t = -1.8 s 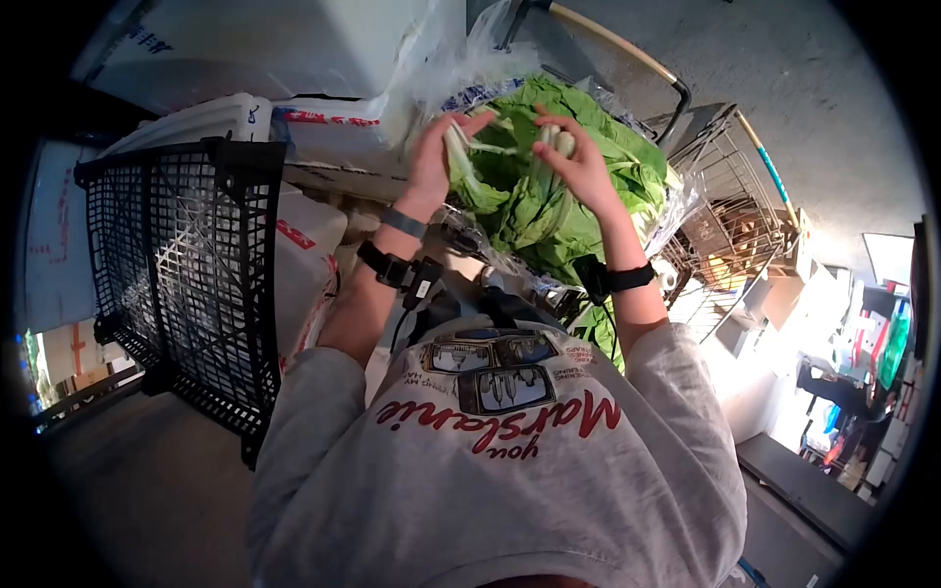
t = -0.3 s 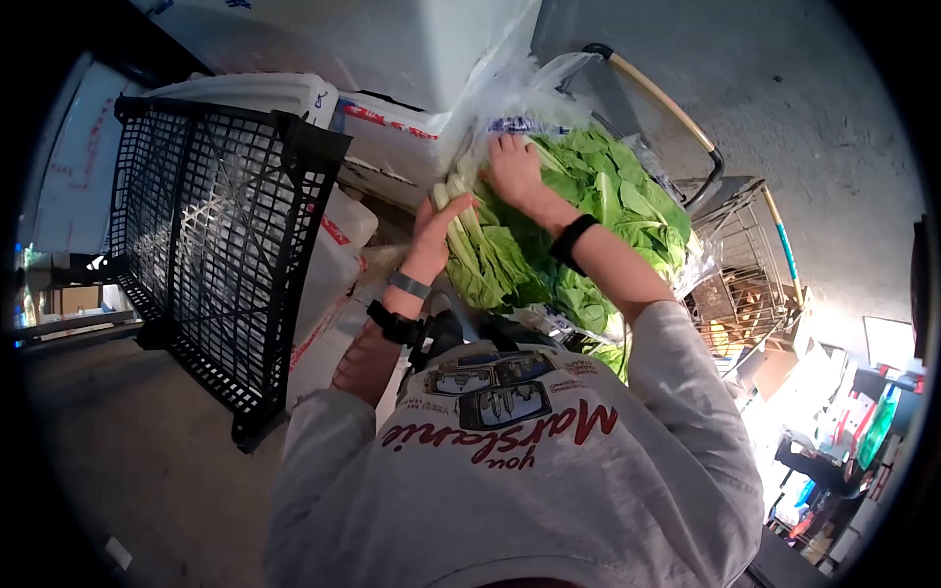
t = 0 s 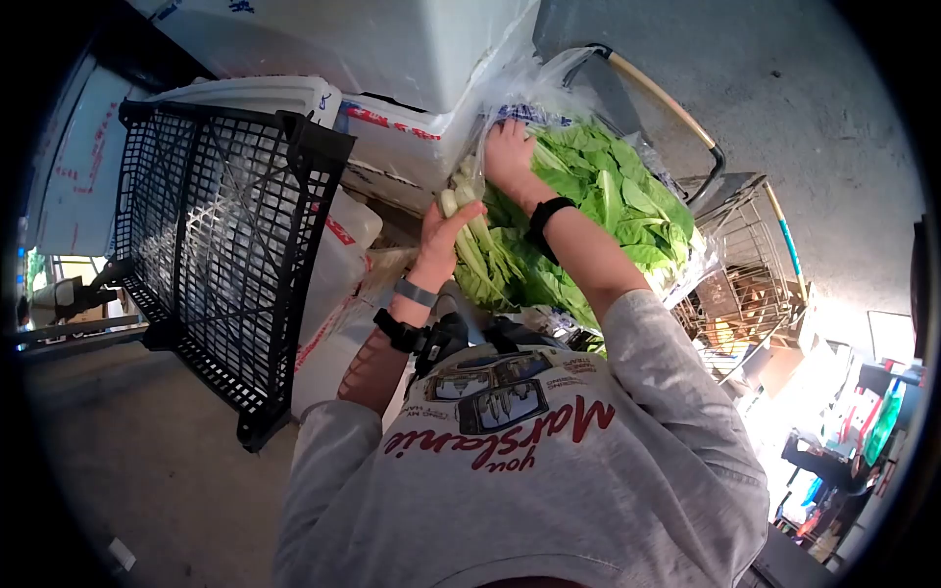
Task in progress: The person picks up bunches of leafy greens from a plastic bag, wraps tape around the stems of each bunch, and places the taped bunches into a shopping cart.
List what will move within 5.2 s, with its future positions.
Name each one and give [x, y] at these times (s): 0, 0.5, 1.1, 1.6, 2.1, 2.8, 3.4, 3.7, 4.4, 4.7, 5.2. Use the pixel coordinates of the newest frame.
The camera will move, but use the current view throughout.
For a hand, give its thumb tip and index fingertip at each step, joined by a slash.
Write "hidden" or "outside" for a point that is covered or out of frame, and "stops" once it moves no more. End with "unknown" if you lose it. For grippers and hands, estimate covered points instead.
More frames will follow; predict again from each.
bunch of leafy greens with white stems: [479, 250] [488, 251] [478, 252] [491, 242] [494, 231] [567, 228] [550, 225] [500, 225] [499, 233] [507, 252] [459, 253]
left hand: [475, 201]/[471, 190] [483, 204]/[478, 196] [466, 200]/[463, 192] [469, 195]/[464, 185] [476, 164]/[467, 144] [545, 162]/[559, 159] [560, 218]/[542, 176] [490, 195]/[490, 173] [507, 222]/[505, 190] [521, 240]/[522, 213] [431, 220]/[463, 213]
right hand: [492, 148]/[492, 128] [484, 170]/[495, 143] [497, 160]/[510, 137] [607, 184]/[631, 157] [715, 137]/[737, 102] [554, 191]/[591, 163] [537, 187]/[554, 142] [524, 139]/[527, 123] [526, 188]/[534, 153] [533, 203]/[554, 178] [501, 166]/[504, 152]

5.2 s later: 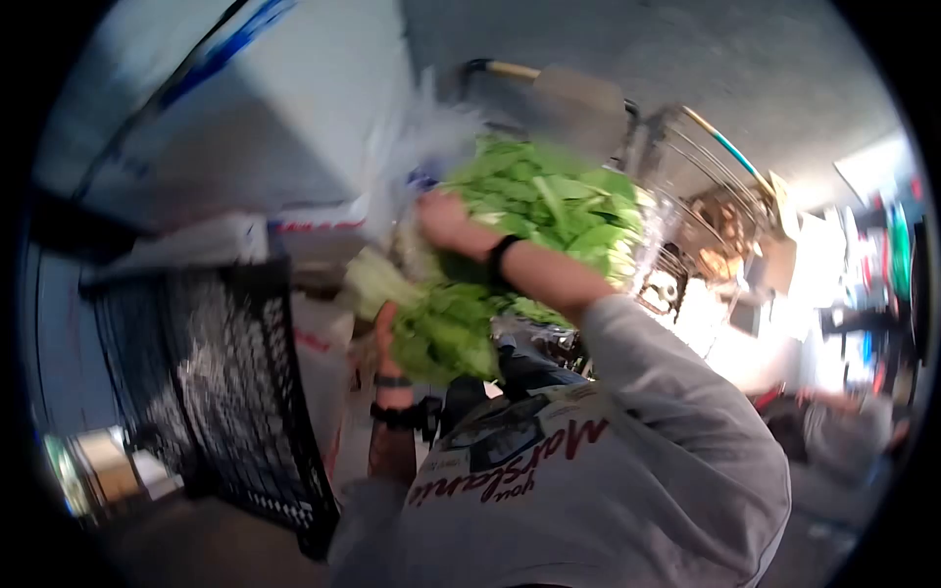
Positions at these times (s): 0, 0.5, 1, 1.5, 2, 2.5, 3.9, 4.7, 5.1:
bunch of leafy greens with white stems: [423, 318] [424, 312] [456, 289] [453, 285] [477, 281] [502, 295] [676, 339] [640, 364] [657, 395]
roll of clear tape: [662, 291] [662, 291] [662, 291] [662, 291] [662, 291] [662, 291] [662, 291] [669, 278] [682, 321]
left hand: [384, 299]/[411, 280] [393, 301]/[404, 272] [440, 271]/[472, 274] [457, 276]/[454, 246] [502, 298]/[462, 230] [519, 317]/[499, 245] [658, 327]/[658, 318] [624, 362]/[621, 329] [631, 388]/[628, 347]
right hand: [428, 220]/[426, 205] [426, 218]/[426, 199] [524, 194]/[520, 169] [463, 222]/[459, 203] [447, 287]/[498, 187] [479, 286]/[529, 209] [697, 334]/[682, 303] [668, 278]/[681, 265] [691, 322]/[690, 283]

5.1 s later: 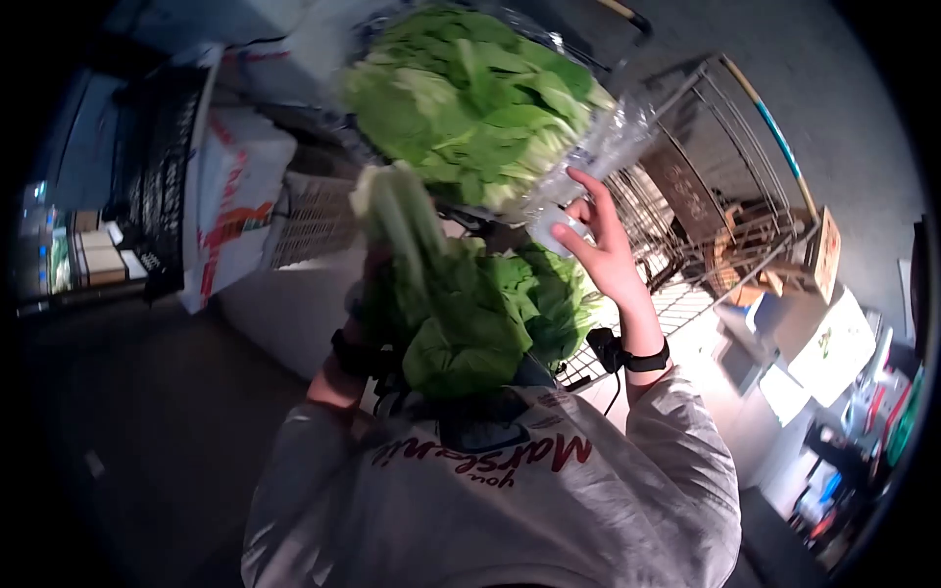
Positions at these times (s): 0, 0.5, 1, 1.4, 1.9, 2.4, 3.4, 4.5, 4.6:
bunch of leafy greens with white stems: [441, 287] [323, 235] [286, 201] [309, 173] [416, 132] [449, 164] [432, 159] [432, 153] [433, 148]
roll of clear tape: [556, 231] [352, 181] [324, 159] [374, 137] [461, 166] [464, 142] [433, 101] [462, 120] [461, 114]
left hand: [374, 233]/[433, 206] [302, 198]/[334, 190] [277, 161]/[303, 154] [304, 128]/[328, 119] [448, 129]/[455, 92] [471, 167]/[490, 118] [443, 167]/[446, 131] [433, 175]/[448, 127] [430, 171]/[448, 122]
right hand: [557, 227]/[571, 171] [340, 187]/[330, 135] [315, 161]/[307, 124] [356, 156]/[355, 111] [443, 153]/[442, 140] [457, 125]/[457, 114] [439, 76]/[423, 77] [495, 158]/[451, 116] [489, 150]/[451, 108]

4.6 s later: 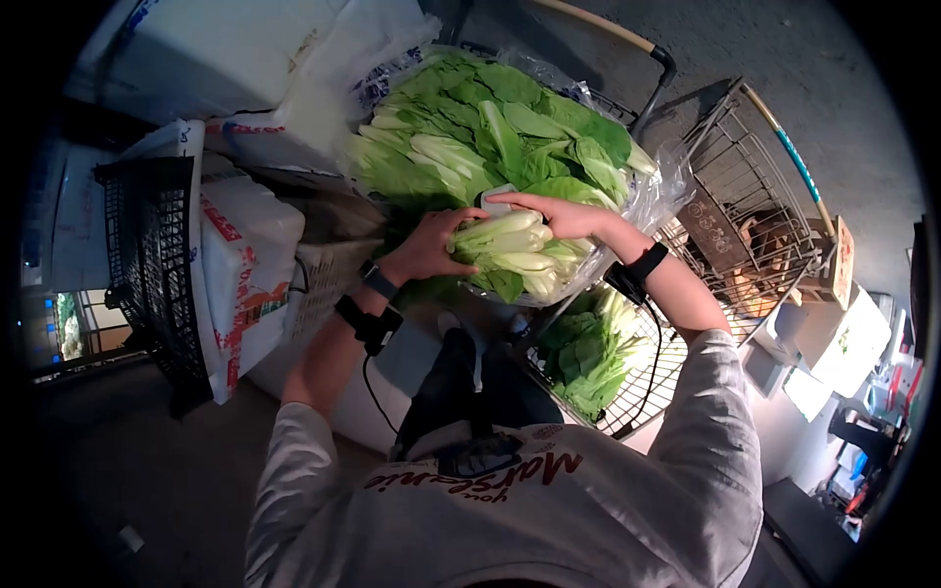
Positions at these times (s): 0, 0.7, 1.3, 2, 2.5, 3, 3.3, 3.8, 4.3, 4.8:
bunch of leafy greens with white stems: [473, 244] [448, 212] [440, 258] [442, 258] [436, 261] [437, 266] [447, 262] [442, 269] [443, 266] [429, 267]
roll of clear tape: [498, 198] [496, 183] [483, 195] [489, 206] [465, 217] [468, 224] [480, 218] [426, 235] [405, 241] [389, 245]
left hand: [472, 269]/[486, 212] [428, 199]/[433, 167] [423, 234]/[437, 209] [448, 222]/[410, 201] [423, 221]/[419, 220] [444, 215]/[441, 214] [455, 213]/[444, 201] [422, 206]/[437, 207] [404, 230]/[403, 211] [408, 251]/[387, 222]
right hand: [535, 241]/[489, 195] [486, 201]/[488, 159] [438, 196]/[483, 186] [468, 202]/[481, 199] [446, 220]/[463, 210] [461, 228]/[472, 183] [480, 231]/[476, 190] [424, 251]/[421, 211] [432, 222]/[457, 194] [414, 227]/[449, 215]

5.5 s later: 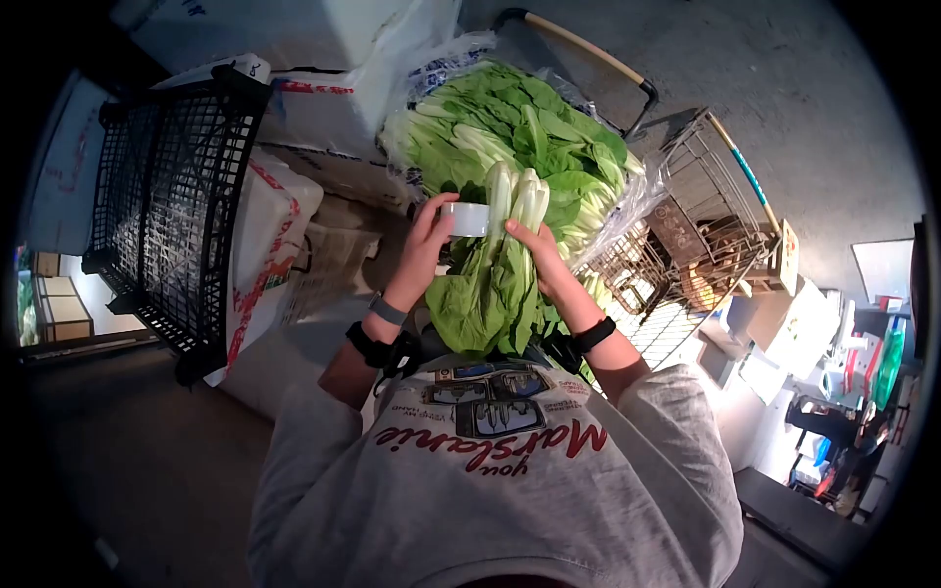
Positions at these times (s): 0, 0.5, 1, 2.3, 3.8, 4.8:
bunch of leafy greens with white stems: [497, 262] [512, 264] [506, 267] [490, 235] [512, 255] [486, 219]
roll of clear tape: [466, 219] [485, 219] hidden [583, 262] [529, 199] [574, 228]
left hand: [453, 213]/[453, 194] [473, 221]/[472, 210] [492, 213]/[508, 215] [514, 214]/[507, 182] [506, 277]/[513, 231] [482, 236]/[484, 210]
right hand: [511, 216]/[504, 209] [538, 216]/[514, 218] [515, 208]/[509, 202] [570, 275]/[554, 235] [562, 203]/[516, 173] [567, 246]/[554, 191]

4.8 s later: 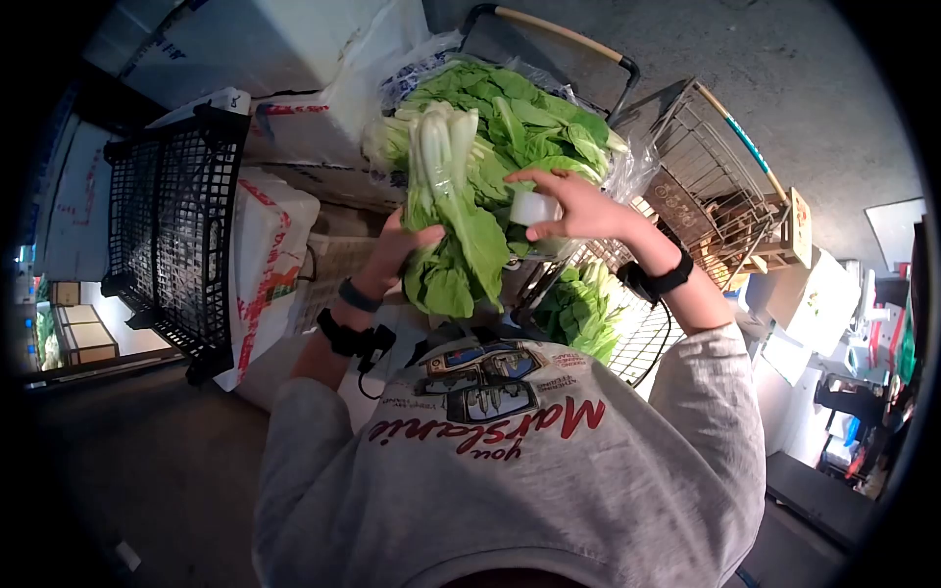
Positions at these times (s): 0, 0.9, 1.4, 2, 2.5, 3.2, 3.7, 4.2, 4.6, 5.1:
bunch of leafy greens with white stems: [447, 210] [460, 235] [441, 271] [451, 277] [500, 308] [591, 328] [581, 321] [576, 328] stops
roll of clear tape: [534, 209] [489, 168] [489, 218] [488, 263] [538, 301] [709, 339] [667, 345] [631, 248] [587, 208] [533, 165]
left hand: [442, 227]/[447, 203] [457, 263]/[466, 210] [428, 288]/[424, 216] [448, 263]/[456, 242] [510, 307]/[528, 280] [642, 322]/[636, 315] [633, 333]/[619, 313] [354, 338]/[352, 326] [381, 139]/[372, 136] [412, 156]/[415, 142]
right hand: [529, 228]/[509, 175] [524, 159]/[489, 138] [483, 249]/[468, 228] [465, 278]/[480, 260] [534, 300]/[537, 283] [714, 325]/[707, 328] [669, 337]/[663, 334] [630, 256]/[629, 223] [531, 169]/[525, 144] [438, 143]/[443, 121]

